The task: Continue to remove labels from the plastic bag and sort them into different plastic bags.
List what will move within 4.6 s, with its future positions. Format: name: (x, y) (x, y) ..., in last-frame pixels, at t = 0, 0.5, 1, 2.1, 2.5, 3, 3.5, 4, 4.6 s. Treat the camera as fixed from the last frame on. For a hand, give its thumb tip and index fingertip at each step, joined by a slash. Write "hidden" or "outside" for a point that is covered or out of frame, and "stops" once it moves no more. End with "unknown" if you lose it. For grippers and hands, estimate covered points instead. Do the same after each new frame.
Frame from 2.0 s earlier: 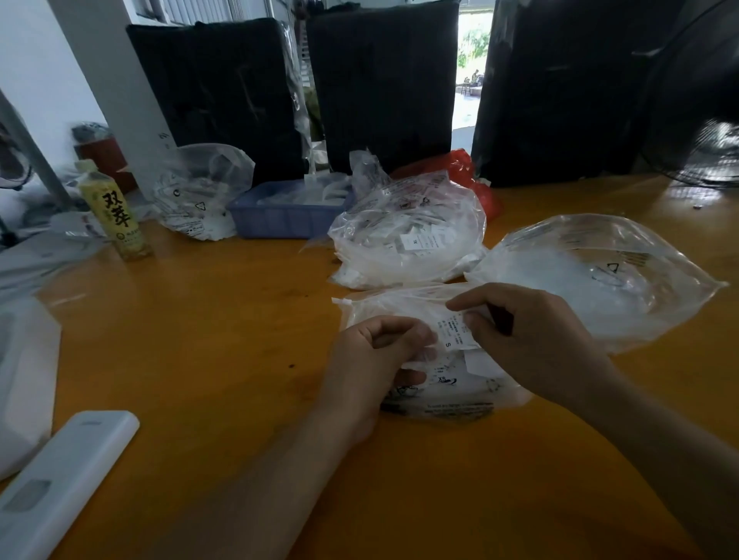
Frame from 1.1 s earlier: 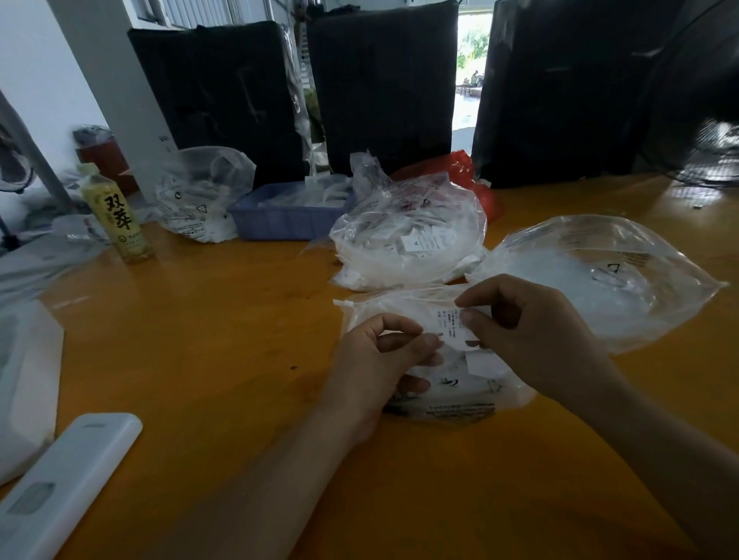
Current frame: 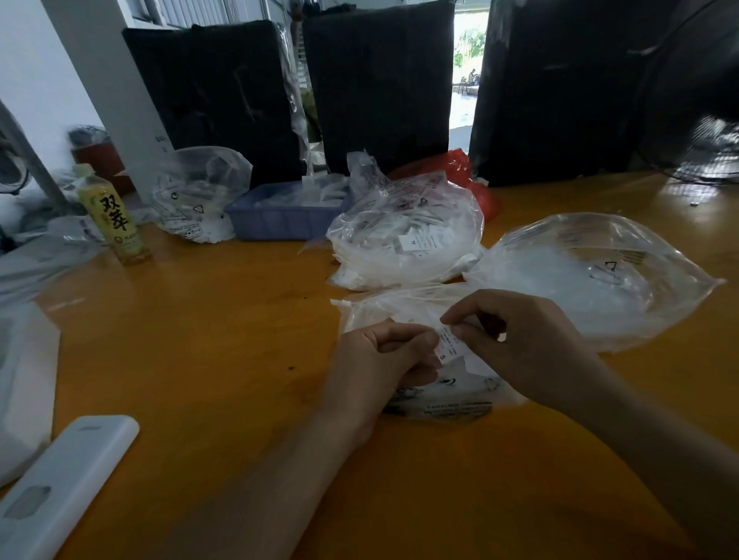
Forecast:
white printed label: (446, 345) (429, 351) hidden hidden hidden hidden hidden hidden hidden
small clear plastic sleeve: hidden hidden hidden (438, 313) (433, 328) (419, 334) (410, 342) stops
left hand: (434, 330)/(435, 330) (424, 321)/(424, 321) (389, 303)/(407, 308) (414, 292)/(435, 303) (396, 288)/(426, 302) (412, 309)/(420, 318) (412, 321)/(406, 316) (414, 324)/(415, 318) (411, 324)/(410, 314)
right hand: (455, 327)/(441, 322) (440, 324)/(427, 318) (438, 210)/(444, 215) (458, 305)/(448, 336) (446, 318)/(443, 356) (427, 329)/(438, 331) (460, 305)/(466, 320) (457, 318)/(458, 323) (489, 283)/(484, 297)

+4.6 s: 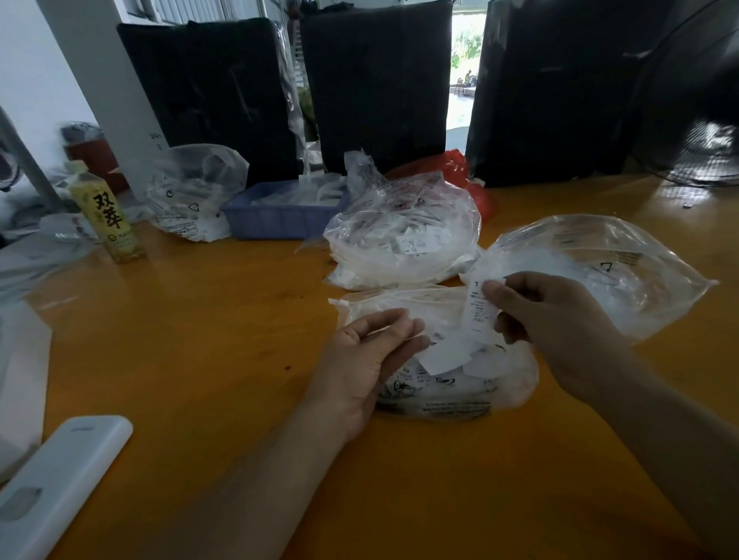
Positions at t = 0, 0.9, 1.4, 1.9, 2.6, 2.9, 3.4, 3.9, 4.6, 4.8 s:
white printed label: (479, 308) (460, 322) (454, 346) (454, 315) (447, 321) (454, 311) (454, 313) (442, 331) (416, 344) (409, 343)
small clear plastic sleeve: (412, 343) (430, 343) (430, 352) (424, 342) (419, 340) (425, 339) (423, 338) (425, 346) (415, 345) (409, 343)
left hand: (409, 323)/(407, 314) (436, 327)/(434, 322) (434, 332)/(433, 325) (426, 324)/(422, 318) (418, 318)/(418, 313) (421, 324)/(426, 318) (427, 325)/(425, 315) (427, 327)/(430, 319) (417, 315)/(420, 311) (413, 312)/(418, 307)
right hand: (487, 283)/(482, 297) (462, 304)/(449, 296) (447, 326)/(429, 309) (455, 307)/(459, 304) (456, 316)/(450, 309) (462, 306)/(460, 298) (465, 310)/(461, 303) (453, 308)/(460, 296) (443, 319)/(441, 318) (436, 306)/(438, 313)

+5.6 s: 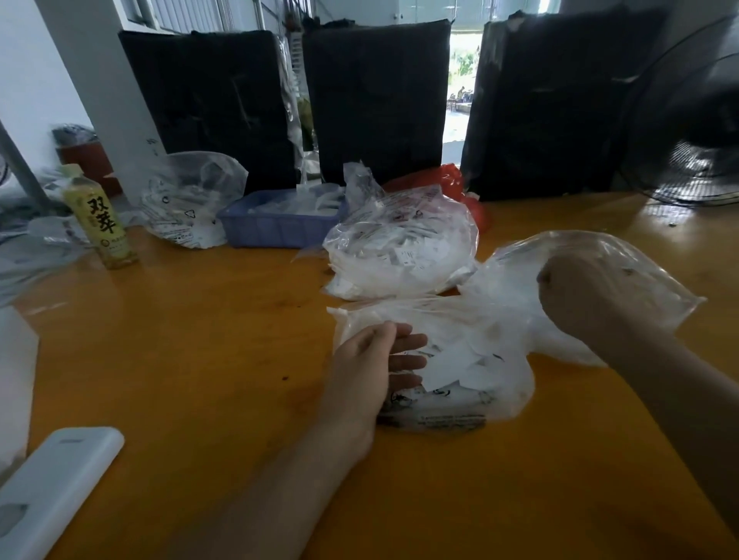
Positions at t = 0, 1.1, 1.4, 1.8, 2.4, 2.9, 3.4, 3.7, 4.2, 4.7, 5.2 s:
white printed label: hidden hidden hidden hidden hidden (493, 300) (498, 298) (498, 296) (478, 315) (472, 321) (464, 331)
small clear plastic sleeve: hidden (440, 340) (421, 343) (425, 322) (426, 339) (441, 344) (456, 347) (460, 339) (458, 339) (463, 338) (457, 342)
left hand: (384, 323)/(410, 331) (437, 319)/(437, 318) (419, 327)/(426, 328) (425, 310)/(425, 305) (425, 318)/(417, 317) (446, 326)/(436, 318) (461, 338)/(459, 327) (452, 320)/(459, 320) (461, 325)/(460, 320) (473, 327)/(467, 325) (454, 327)/(464, 323)
right hand: (558, 281)/(560, 299) (445, 326)/(450, 336) (451, 356)/(450, 331) (474, 344)/(465, 344) (483, 308)/(480, 306) (488, 300)/(510, 269) (494, 301)/(503, 291) (494, 299)/(496, 296) (480, 313)/(480, 306) (484, 311)/(478, 305) (478, 317)/(468, 313)

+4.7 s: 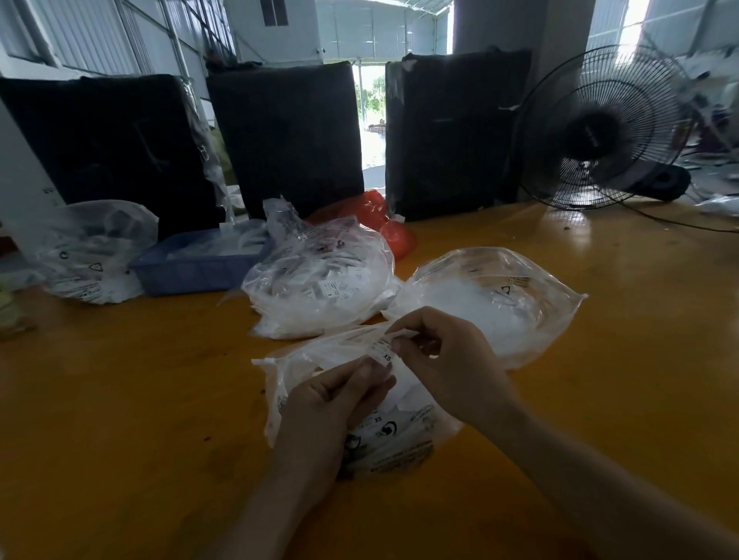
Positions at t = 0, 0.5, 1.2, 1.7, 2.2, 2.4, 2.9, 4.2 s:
white printed label: (385, 350) (380, 359) (366, 386) (326, 286) stops
small clear plastic sleeve: (376, 368) (373, 372) (365, 384) hidden hidden hidden hidden hidden
small clear plastic sleeve: hidden hidden hidden hidden hidden hidden (370, 343) (350, 377)
left hand: (379, 358)/(383, 353) (366, 359)/(380, 351) (358, 353)/(374, 343) (347, 356)/(383, 366) (361, 362)/(390, 375) (361, 364)/(390, 374) (358, 336)/(377, 335) (343, 362)/(334, 360)
right hand: (396, 337)/(390, 332) (393, 343)/(383, 340) (372, 364)/(368, 358) (376, 260)/(369, 268) (494, 307)/(483, 313) (494, 295)/(485, 300) (385, 320)/(383, 339) (380, 390)/(387, 380)

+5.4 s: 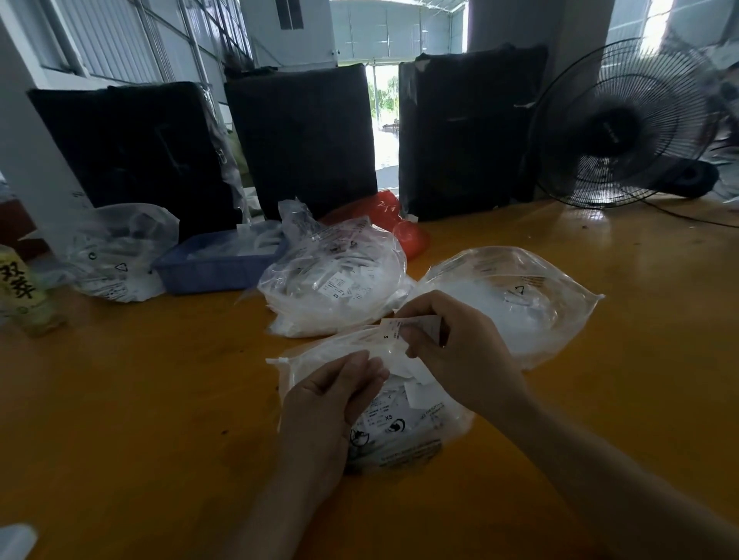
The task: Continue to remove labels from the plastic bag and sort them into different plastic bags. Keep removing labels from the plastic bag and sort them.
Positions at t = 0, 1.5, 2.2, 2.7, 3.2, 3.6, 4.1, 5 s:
clear printed bag of loose labels: (381, 400) (381, 400) (381, 400) (355, 412) (289, 470) (283, 485) (308, 489) (308, 489)
clear bag of packed labels: (334, 278) (334, 278) (334, 278) (329, 281) (301, 316) (277, 317) (277, 309) (256, 322)
clear bag of small plastic sleeves: (506, 304) (506, 304) (506, 304) (506, 304) (506, 304) (506, 304) (462, 326) (446, 333)
white printed label: (410, 329) (377, 374) (354, 279) hidden hidden hidden hidden hidden
small clear plastic sleeve: (372, 366) (373, 379) (354, 279) hidden hidden hidden hidden hidden
left hand: (360, 357)/(371, 356) (366, 361)/(369, 348) (339, 347)/(355, 341) (408, 426)/(387, 374) (340, 494)/(332, 407) (338, 540)/(337, 437) (324, 359)/(305, 307) (288, 358)/(289, 315)
right hand: (406, 325)/(400, 318) (384, 353)/(387, 345) (374, 263)/(373, 264) (331, 317)/(333, 316) (264, 396)/(250, 392) (357, 312)/(371, 303) (336, 324)/(376, 351) (324, 323)/(367, 320)

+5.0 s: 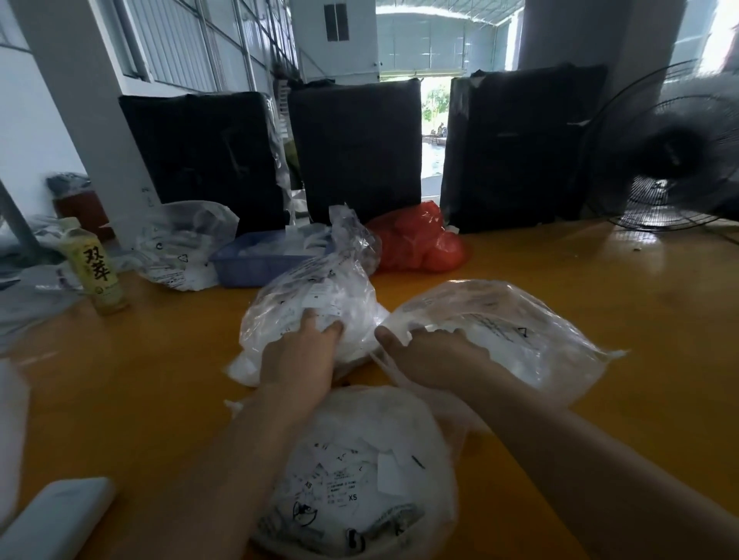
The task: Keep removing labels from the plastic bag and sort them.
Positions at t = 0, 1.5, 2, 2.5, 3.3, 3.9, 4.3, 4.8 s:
white printed label: hidden hidden (405, 408) (388, 437) (386, 455) (386, 455) (394, 419) (404, 377)
small clear plastic sleeve: hidden hidden hidden hidden (354, 372) (369, 396) (363, 403) (361, 390)
left hand: (338, 355)/(341, 314) (366, 401)/(376, 403) (403, 396)/(401, 395) (379, 414)/(381, 404) (326, 344)/(366, 364) (371, 384)/(371, 385) (364, 392)/(357, 383) (360, 381)/(366, 374)
right hand: (377, 324)/(412, 326) (383, 422)/(376, 423) (411, 363)/(405, 361) (491, 364)/(480, 367) (373, 360)/(375, 384) (374, 391)/(384, 404) (374, 461)/(367, 424) (413, 351)/(390, 364)

